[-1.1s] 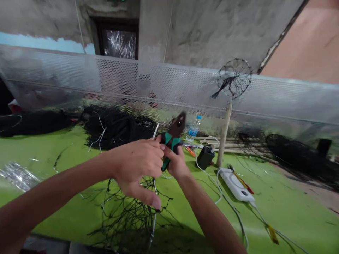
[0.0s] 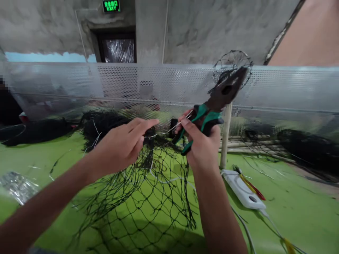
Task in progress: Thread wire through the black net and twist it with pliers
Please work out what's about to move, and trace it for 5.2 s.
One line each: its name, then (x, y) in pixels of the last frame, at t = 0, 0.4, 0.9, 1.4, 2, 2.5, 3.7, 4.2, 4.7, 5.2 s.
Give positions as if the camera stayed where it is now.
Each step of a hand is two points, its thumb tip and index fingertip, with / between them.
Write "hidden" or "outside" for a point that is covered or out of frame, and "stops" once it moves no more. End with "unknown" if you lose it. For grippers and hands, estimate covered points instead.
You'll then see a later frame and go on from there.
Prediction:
green-handled pliers: (208, 114) (228, 113) (211, 117) (156, 169) (167, 167) (158, 181) (160, 185) stops
black wide-mesh net: (143, 198) (144, 192) (137, 195) (128, 205) (132, 197) (131, 197) (132, 192) (129, 199) stops
thin silver wire loop: (165, 133) (163, 134) (158, 133) (157, 145) (147, 152) (148, 153) (150, 164) (149, 169) stops
left hand: (141, 137)/(160, 123) (149, 141)/(154, 139) (147, 137)/(144, 137) (141, 151)/(144, 151) (136, 155)/(139, 153) (138, 157)/(141, 155) (139, 165)/(137, 172) (138, 167)/(135, 175) (138, 167)/(139, 173) (140, 168)/(140, 172)
right hand: (182, 117)/(185, 115) (194, 116)/(200, 115) (192, 116)/(194, 117) (147, 172)/(149, 176) (159, 172)/(153, 166) (153, 186)/(153, 191) (154, 187)/(158, 195) (153, 190)/(156, 198) (154, 192)/(158, 201) (160, 192)/(153, 200)

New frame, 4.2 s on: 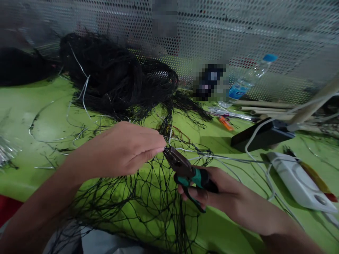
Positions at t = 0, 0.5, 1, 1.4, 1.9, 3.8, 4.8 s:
green-handled pliers: (191, 177) (192, 179) (195, 184) (210, 183) (197, 162) (201, 176) (190, 176)
black wide-mesh net: (140, 208) (138, 205) (138, 208) (139, 200) (139, 194) (148, 205) (149, 208)
thin silver wire loop: (175, 148) (176, 151) (177, 152) (173, 128) (174, 118) (187, 142) (174, 139)
left hand: (157, 146)/(150, 157) (157, 146)/(156, 153) (162, 149)/(159, 152) (160, 130)/(160, 132) (157, 123)/(160, 120) (165, 147)/(168, 147) (165, 144)/(168, 143)
right hand: (184, 187)/(181, 190) (187, 193)/(186, 197) (204, 203)/(181, 202) (200, 197)/(181, 177) (179, 171)/(190, 185) (198, 190)/(192, 187) (189, 187)/(187, 190)

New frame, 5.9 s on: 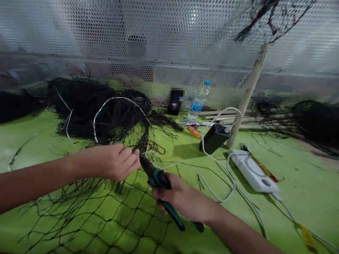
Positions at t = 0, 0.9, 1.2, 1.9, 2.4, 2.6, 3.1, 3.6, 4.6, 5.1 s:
green-handled pliers: (158, 180) (159, 171) (164, 175) (165, 177) (163, 179) (163, 179) (161, 177) (162, 174) (160, 177) (161, 177)
black wide-mesh net: (103, 215) (119, 208) (126, 207) (124, 204) (120, 209) (120, 210) (120, 211) (116, 212) (117, 217) (113, 218)
thin silver wire loop: (139, 109) (148, 150) (151, 155) (152, 153) (145, 129) (143, 127) (138, 114) (136, 111) (157, 152) (157, 152)
left hand: (131, 157)/(136, 153) (134, 157)/(128, 171) (136, 159)/(133, 169) (136, 158)/(134, 169) (136, 161)/(131, 170) (137, 159)/(131, 170) (137, 156)/(136, 156) (138, 152)/(132, 160) (137, 159)/(140, 171) (138, 161)/(141, 173)
right hand: (153, 190)/(158, 191) (154, 181)/(154, 176) (164, 185)/(163, 179) (166, 189)/(157, 173) (164, 192)/(158, 184) (163, 192)/(161, 190) (161, 187)/(165, 191) (158, 183)/(157, 181) (152, 179)/(148, 165) (153, 179)/(150, 170)

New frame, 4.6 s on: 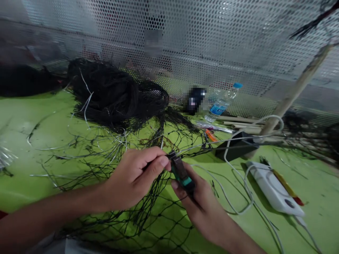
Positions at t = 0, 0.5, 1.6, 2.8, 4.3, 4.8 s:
green-handled pliers: (184, 179) (183, 179) (176, 165) (188, 139) stops
black wide-mesh net: (143, 215) (139, 216) (136, 215) (100, 222) outside hidden
thin silver wire loop: (183, 152) (184, 152) (158, 107) (182, 81) hidden hidden
left hand: (166, 157)/(166, 170) (167, 158)/(168, 173) (158, 145)/(159, 146) (148, 85)/(144, 87) outside/(138, 236) outside/(78, 186)
right hand: (172, 180)/(167, 164) (172, 179)/(168, 169) (166, 169)/(170, 171) (196, 77)/(185, 82) unknown

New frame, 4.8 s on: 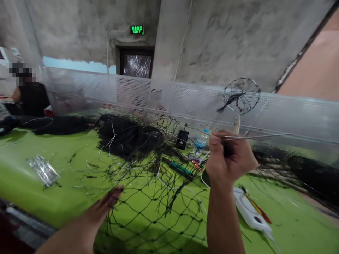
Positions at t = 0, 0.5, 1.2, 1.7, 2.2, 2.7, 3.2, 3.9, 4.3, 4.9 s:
black wide-mesh net: (159, 198) (151, 187) (145, 179) (151, 179) (144, 182) (142, 184) (142, 184) (141, 180) (144, 181) (147, 184)
thin silver wire loop: (225, 138) (183, 137) (160, 121) (163, 124) (164, 132) (164, 138) (164, 141) (159, 139) (159, 132) (165, 140)
left hand: (106, 250)/(115, 182) (150, 153)/(162, 132) (152, 128)/(154, 131) (151, 130)/(156, 128) (155, 138)/(159, 136) (159, 141)/(157, 147) (159, 143)/(158, 148) (155, 139)/(156, 143) (150, 135)/(151, 138) (154, 144)/(154, 147)
right hand: (211, 134)/(211, 132) (188, 135)/(187, 133) (175, 139)/(176, 142) (168, 135)/(165, 139) (168, 135)/(166, 131) (168, 136)/(163, 138) (171, 135)/(163, 140) (166, 135)/(159, 136) (170, 138)/(170, 134) (178, 134)/(188, 123)

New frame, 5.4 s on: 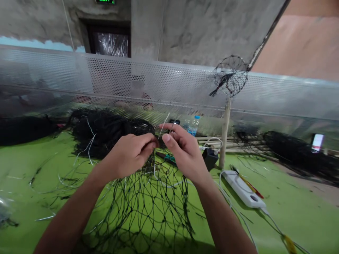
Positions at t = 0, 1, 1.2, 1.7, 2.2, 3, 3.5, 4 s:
black wide-mesh net: (148, 208) (147, 208) (150, 209) (146, 215) (147, 211) (145, 209) (146, 207) (143, 207)
thin silver wire loop: (160, 133) (163, 134) (161, 136) (154, 141) (153, 138) (150, 139) (159, 135) (162, 138)
left hand: (154, 145)/(153, 151) (157, 143)/(159, 143) (159, 148)/(156, 152) (158, 133)/(161, 138) (154, 133)/(154, 134) (148, 128)/(148, 134) (156, 137)/(159, 131) (152, 141)/(156, 149)
right hand: (164, 133)/(158, 129) (169, 133)/(163, 140) (165, 134)/(163, 142) (153, 143)/(156, 153) (151, 143)/(150, 149) (147, 144)/(150, 153) (159, 136)/(162, 145) (174, 130)/(174, 129)

